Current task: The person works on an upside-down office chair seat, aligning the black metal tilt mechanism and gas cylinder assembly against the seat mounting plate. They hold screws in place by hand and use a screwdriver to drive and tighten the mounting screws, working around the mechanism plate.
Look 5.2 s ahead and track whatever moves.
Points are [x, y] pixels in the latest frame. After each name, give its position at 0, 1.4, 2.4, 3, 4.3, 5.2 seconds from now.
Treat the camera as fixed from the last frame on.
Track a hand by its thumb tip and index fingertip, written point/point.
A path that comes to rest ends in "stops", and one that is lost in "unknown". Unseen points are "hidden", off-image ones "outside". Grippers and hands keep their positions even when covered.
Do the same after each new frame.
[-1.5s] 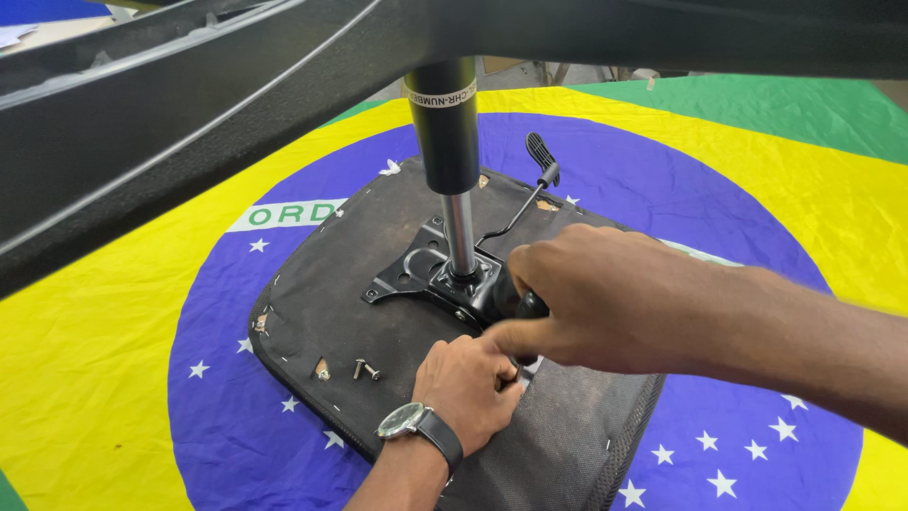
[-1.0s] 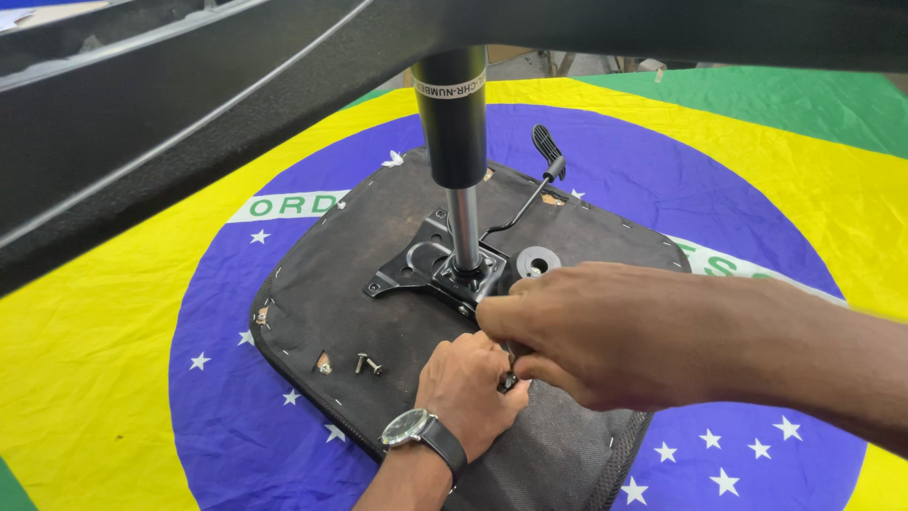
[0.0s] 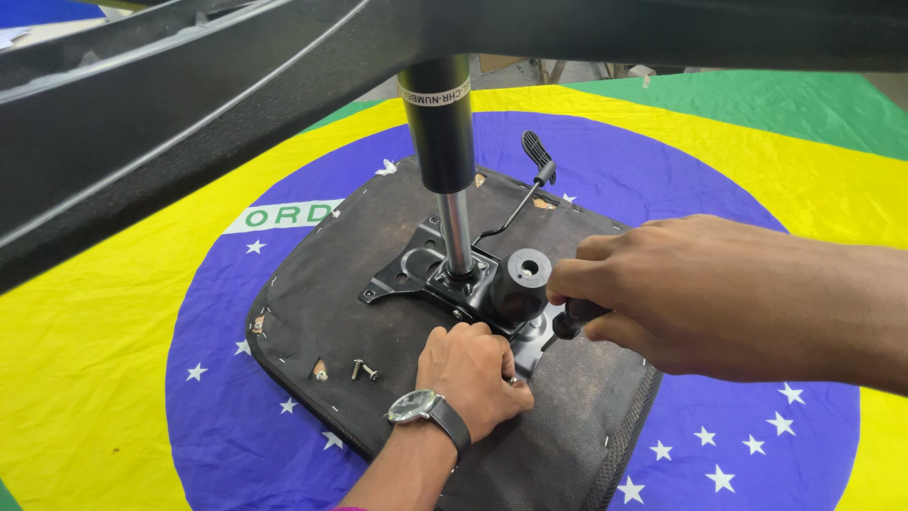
black-handled screwdriver: [566, 325] [575, 321] [557, 356] [606, 343] [612, 284] [581, 261]
left hand: [523, 390]/[501, 381] [525, 390]/[508, 375] [524, 392]/[488, 347] [476, 336]/[485, 328] [467, 301]/[478, 312] [459, 291]/[445, 293]
right hand: [577, 345]/[546, 307] [580, 295]/[596, 291] [579, 365]/[580, 359] [618, 367]/[634, 376] [572, 291]/[563, 292] [570, 300]/[534, 283]

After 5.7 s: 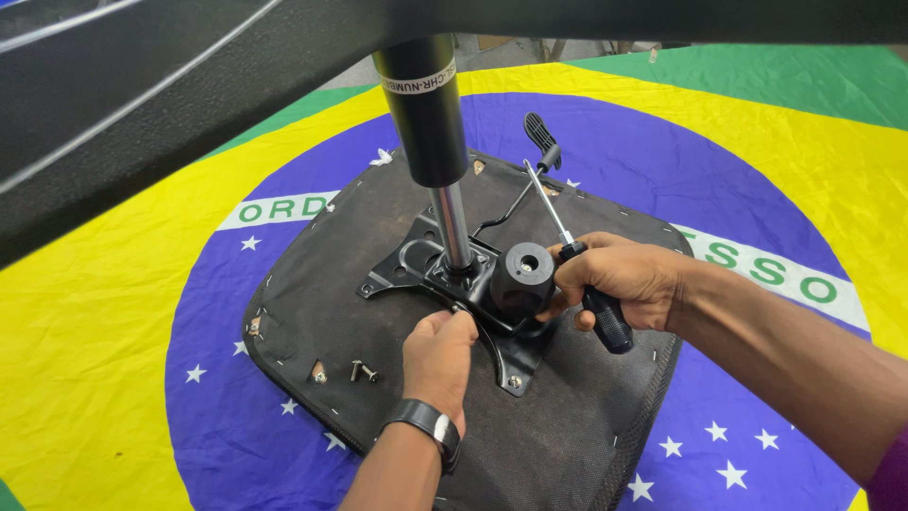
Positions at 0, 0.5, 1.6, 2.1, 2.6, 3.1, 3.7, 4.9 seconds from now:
black-handled screwdriver: [575, 255] [576, 251] [576, 252] [578, 253] [578, 255] [577, 256] [644, 358] [609, 350]
left hand: [475, 327]/[463, 309] [510, 367]/[498, 366] [508, 360]/[494, 384] [521, 382]/[510, 380] [526, 391]/[501, 370] [526, 394]/[508, 371] [520, 385]/[501, 372] [519, 386]/[518, 370]
right hand: [569, 300]/[533, 286] [567, 294]/[538, 280] [565, 291]/[536, 279] [566, 294]/[531, 278] [567, 295]/[532, 278] [565, 297]/[532, 281] [606, 365]/[615, 378] [558, 370]/[588, 375]

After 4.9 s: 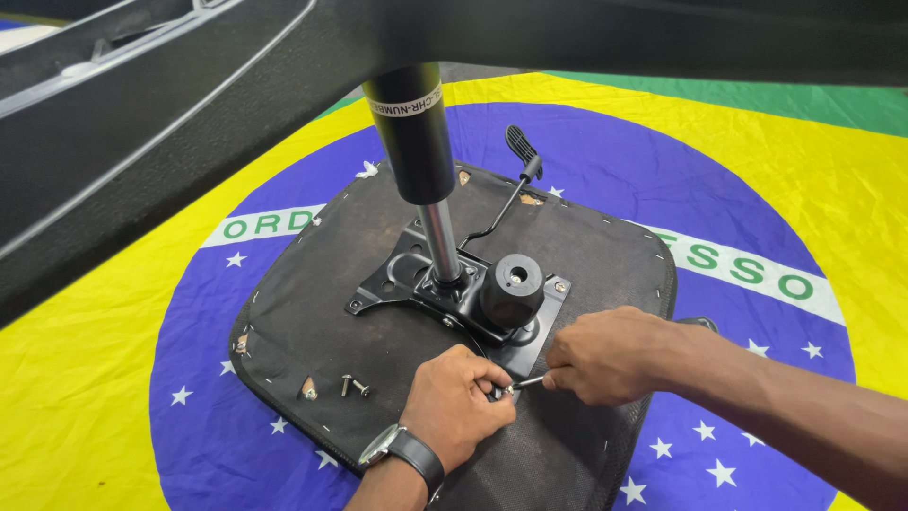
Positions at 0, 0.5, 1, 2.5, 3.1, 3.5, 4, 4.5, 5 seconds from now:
black-handled screwdriver: [596, 361] [603, 370] [615, 397] [631, 360] [637, 356] [629, 349] [632, 343] [630, 343] [636, 351]
right hand: [547, 383]/[577, 386] [526, 387]/[563, 398] [566, 418]/[584, 429] [555, 404]/[558, 400] [554, 397]/[554, 399] [553, 405]/[559, 399] [541, 394]/[528, 388] [533, 397]/[531, 396] [533, 396]/[557, 394]

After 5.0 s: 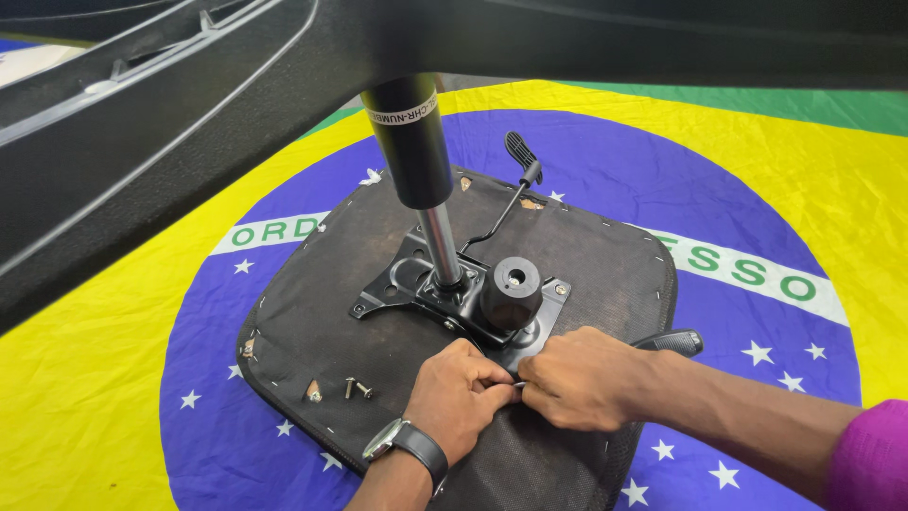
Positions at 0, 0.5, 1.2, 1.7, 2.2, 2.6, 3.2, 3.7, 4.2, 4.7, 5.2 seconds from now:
black-handled screwdriver: [636, 351] [585, 347] [599, 263] [553, 255] [538, 270] [536, 271] [574, 281] [571, 242] [579, 249] [576, 248] [568, 247]
left hand: [515, 392]/[508, 384] [502, 365]/[496, 363] [501, 358]/[471, 356] [492, 361]/[432, 321] [487, 361]/[428, 316] [483, 364]/[426, 315] [566, 404]/[544, 341] [589, 399]/[537, 315] [589, 383]/[534, 300] [574, 381]/[538, 302] [576, 379]/[538, 304]
right hand: [534, 396]/[558, 394] [605, 366]/[581, 343] [583, 283]/[582, 280] [544, 278]/[538, 272] [527, 291]/[521, 274] [528, 296]/[527, 282] [594, 306]/[587, 272] [575, 224]/[601, 199] [576, 228]/[603, 209] [575, 228]/[598, 205] [578, 226]/[577, 203]

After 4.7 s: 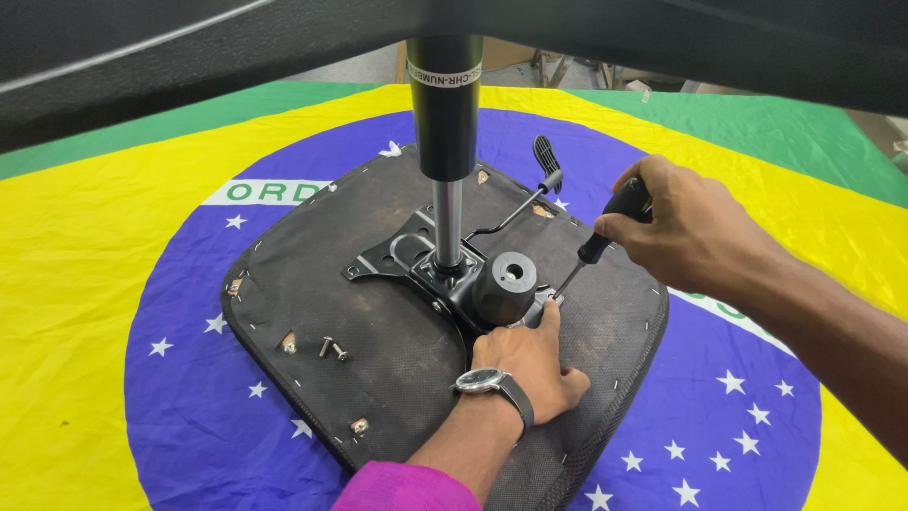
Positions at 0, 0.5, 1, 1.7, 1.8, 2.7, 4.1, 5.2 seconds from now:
black-handled screwdriver: [593, 248] [585, 247] [574, 251] [551, 248] [552, 252] [581, 241] stops
right hand: [597, 228]/[622, 211] [601, 226]/[601, 206] [562, 215]/[608, 240] [535, 241]/[566, 227] [532, 255]/[555, 227] [573, 211]/[629, 239] [572, 213]/[617, 234] [583, 236]/[608, 235]

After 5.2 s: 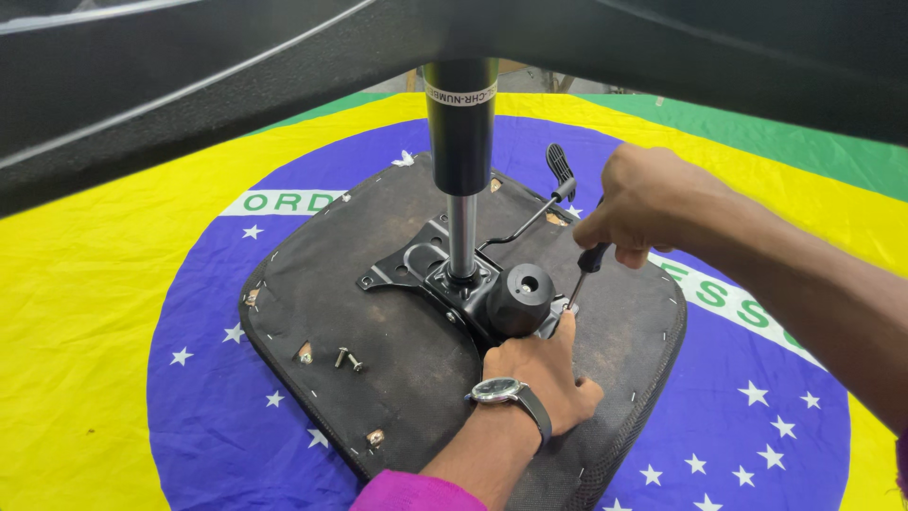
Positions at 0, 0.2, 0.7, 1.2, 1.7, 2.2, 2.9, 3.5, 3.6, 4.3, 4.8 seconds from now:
right hand: [597, 249]/[622, 249] [597, 241]/[645, 254] [643, 262]/[613, 235] [597, 243]/[623, 242] [590, 238]/[623, 238] [592, 242]/[634, 258] [574, 245]/[604, 232] [607, 267]/[612, 254] [608, 263]/[630, 267] [589, 233]/[637, 255] [620, 253]/[622, 227]

